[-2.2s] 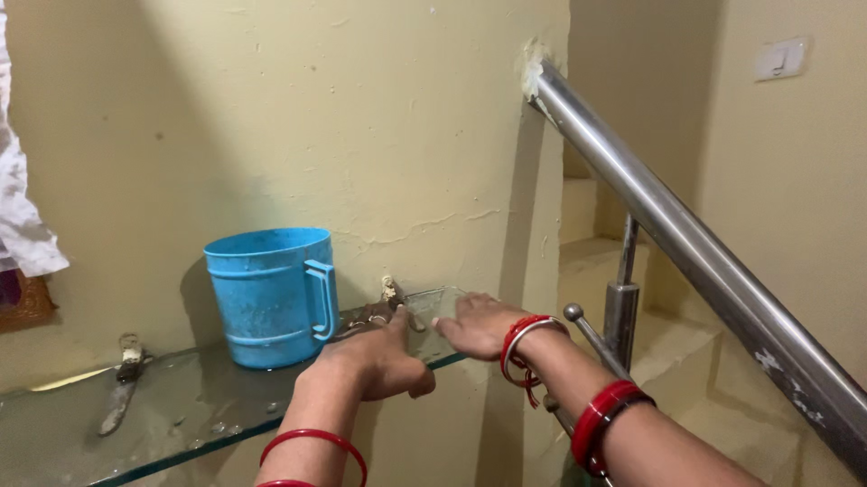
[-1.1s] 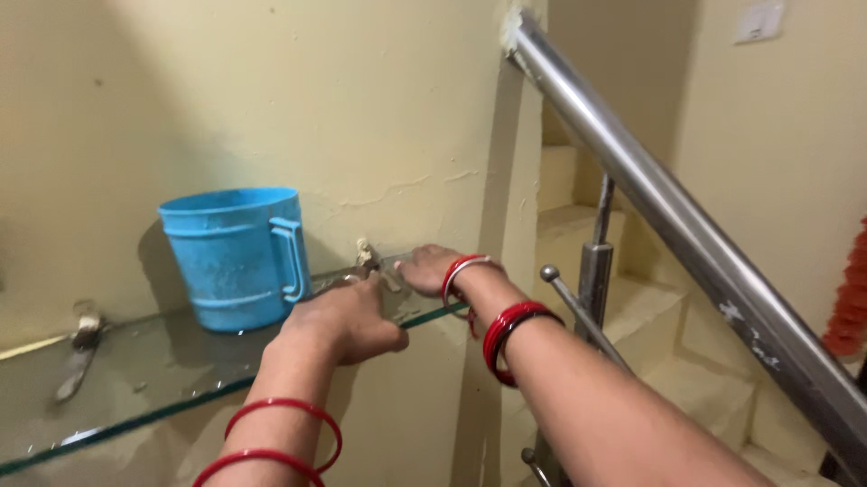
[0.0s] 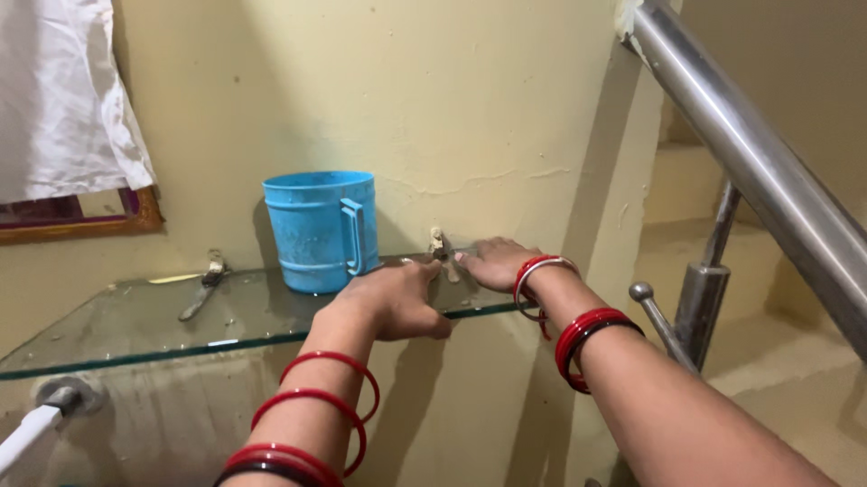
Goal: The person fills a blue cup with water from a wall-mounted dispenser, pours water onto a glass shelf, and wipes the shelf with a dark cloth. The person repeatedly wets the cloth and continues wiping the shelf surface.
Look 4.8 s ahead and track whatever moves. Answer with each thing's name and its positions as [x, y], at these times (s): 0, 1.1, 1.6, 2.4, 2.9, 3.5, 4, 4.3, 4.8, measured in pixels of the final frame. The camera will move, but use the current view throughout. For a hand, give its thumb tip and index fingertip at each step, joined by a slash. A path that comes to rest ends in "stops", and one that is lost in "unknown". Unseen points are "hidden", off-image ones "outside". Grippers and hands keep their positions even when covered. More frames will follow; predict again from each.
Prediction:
left hand: [438, 335]/[431, 276] [242, 336]/[256, 307] [52, 329]/[61, 322] [34, 346]/[56, 326] [42, 339]/[63, 319] [45, 344]/[57, 339] [81, 375]/[108, 294] [123, 398]/[108, 299] [159, 325]/[141, 300]
right hand: [455, 257]/[473, 247] [409, 340]/[413, 269] [164, 344]/[218, 321] [64, 321]/[74, 302] [107, 309]/[141, 276] [222, 343]/[207, 295] [133, 309]/[219, 272] [142, 299]/[219, 265] [169, 353]/[221, 310]

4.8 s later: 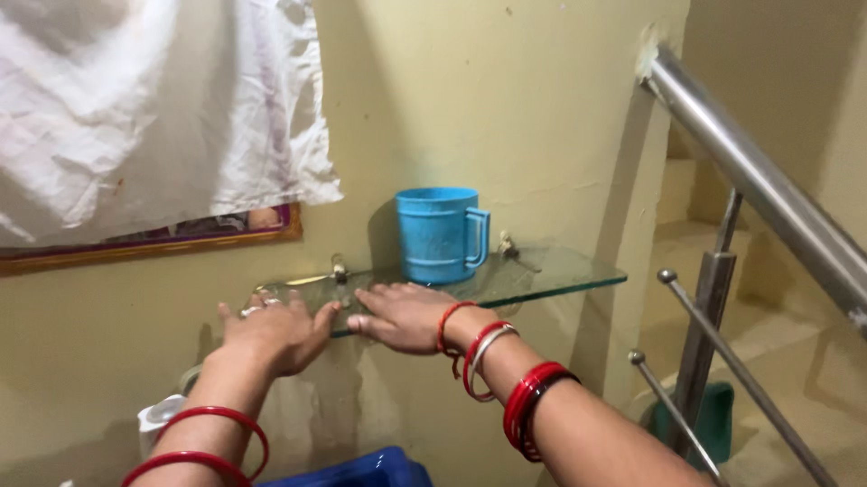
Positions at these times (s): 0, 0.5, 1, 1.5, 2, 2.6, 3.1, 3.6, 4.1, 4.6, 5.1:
blue plastic cup: [438, 235] [438, 235] [440, 246] [536, 222] [531, 225] [465, 222] [416, 240] [547, 219] [626, 224] [593, 220] [525, 227]
left hand: [332, 307]/[293, 292] [421, 302]/[392, 283] [406, 293]/[381, 297] [435, 285]/[402, 279] [438, 281]/[411, 275] [399, 284]/[381, 284] [334, 292]/[287, 286] [488, 273]/[457, 256] [546, 266]/[532, 254] [519, 275]/[497, 254] [403, 279]/[382, 279]
right hand: [353, 326]/[362, 296] [523, 304]/[506, 265] [436, 245]/[454, 213] [527, 223]/[512, 189] [524, 224]/[511, 190] [462, 227]/[442, 199] [411, 238]/[395, 211] [532, 220]/[519, 194] [608, 227]/[598, 203] [568, 221]/[553, 186] [498, 221]/[477, 194]

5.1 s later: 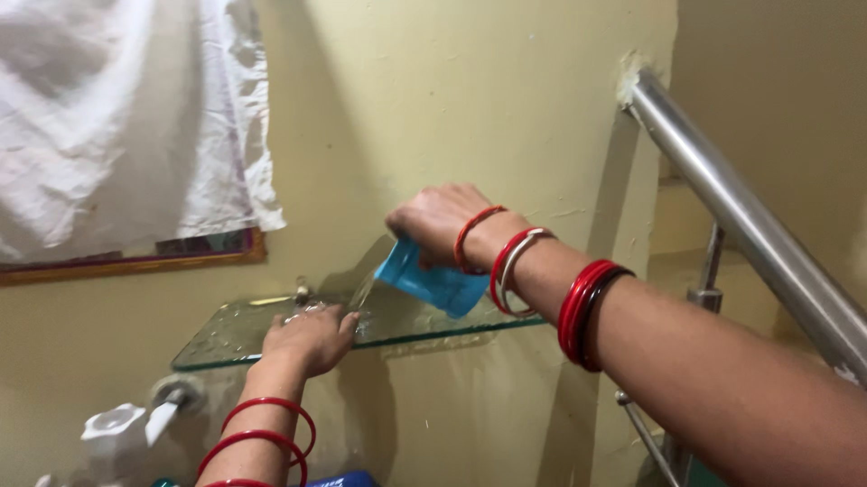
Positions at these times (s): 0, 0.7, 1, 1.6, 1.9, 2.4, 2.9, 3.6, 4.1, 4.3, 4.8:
blue plastic cup: [433, 272] [303, 402] outside outside outside outside outside outside stops
left hand: [351, 317]/[338, 316] [224, 372]/[180, 357] [133, 427]/[197, 464] outside outside outside outside outside outside outside outside
right hand: [427, 264]/[408, 238] [319, 361]/[342, 311] outside/[205, 466] outside outside outside outside outside outside unknown

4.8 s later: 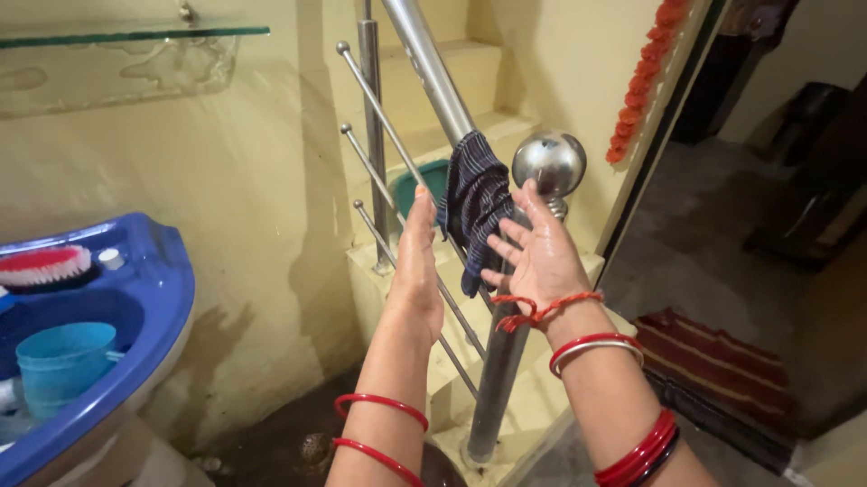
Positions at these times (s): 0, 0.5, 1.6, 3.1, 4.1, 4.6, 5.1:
dark plaid cloth: [477, 206] [479, 185] [446, 177] outside [115, 328] [99, 354] [91, 336]
left hand: [421, 196]/[420, 198] [491, 144]/[487, 148] [418, 195]/[405, 194] outside [45, 381]/[46, 367] [28, 375]/[16, 364] [27, 386]/[21, 377]
right hand: [536, 183]/[519, 193] [491, 171]/[508, 172] [461, 203]/[482, 185] outside [133, 382]/[132, 377] [149, 420]/[144, 418] [88, 403]/[102, 391]

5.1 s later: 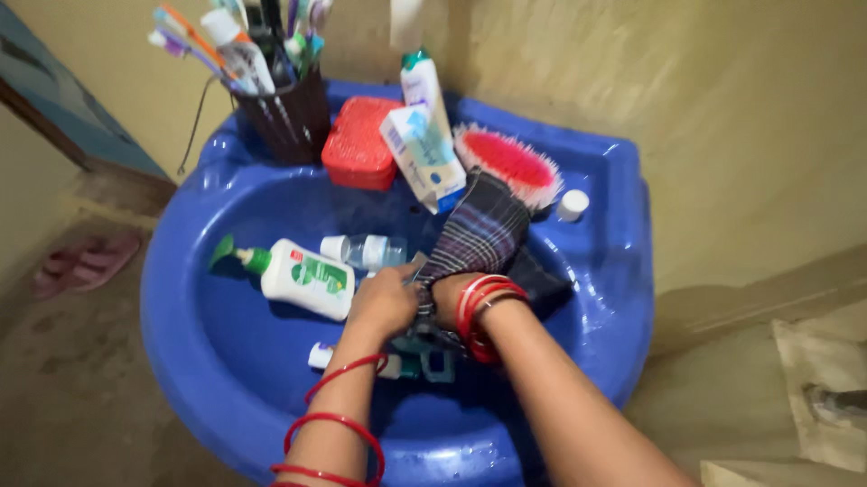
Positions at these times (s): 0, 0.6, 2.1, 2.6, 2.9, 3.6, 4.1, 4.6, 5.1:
dark plaid cloth: [477, 252] [498, 239] [514, 337] hidden hidden outside outside outside outside
left hand: [417, 289]/[417, 264] [476, 169]/[494, 176] [514, 179]/[502, 236] unknown
right hand: [438, 325]/[450, 311] [497, 171]/[476, 193] [544, 185]/[509, 223] unknown

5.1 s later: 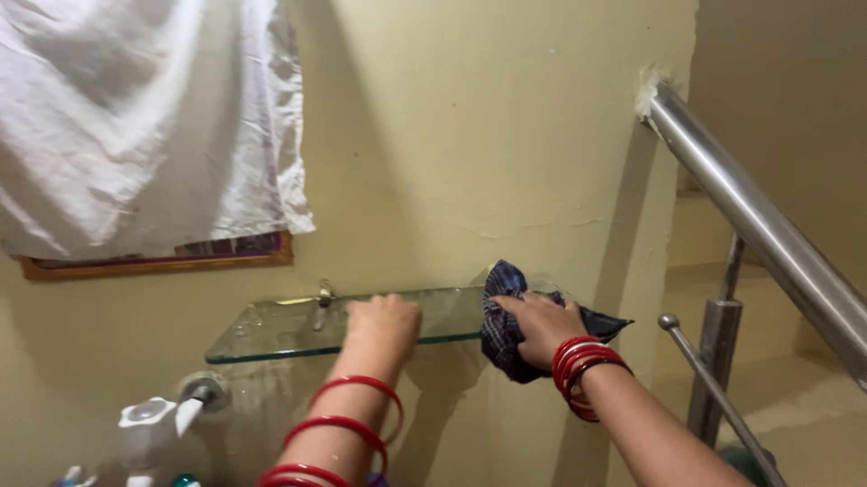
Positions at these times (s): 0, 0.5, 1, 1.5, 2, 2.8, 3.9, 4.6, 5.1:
dark plaid cloth: [526, 322] [609, 351] [555, 269] [393, 306] [482, 288] [540, 290] [348, 292] [279, 310] [226, 323]
left hand: [407, 341]/[405, 326] [411, 353]/[405, 339] [358, 364]/[339, 336] [347, 364]/[335, 324] [341, 365]/[335, 329] [346, 365]/[337, 331] [347, 359]/[331, 347] [193, 357]/[227, 315] [142, 344]/[184, 321]
right hand: [528, 345]/[498, 298] [637, 344]/[605, 304] [574, 267]/[588, 210] [354, 315]/[369, 295] [453, 295]/[467, 280] [524, 303]/[543, 290] [344, 315]/[341, 302] [253, 370]/[283, 322] [210, 367]/[213, 341]

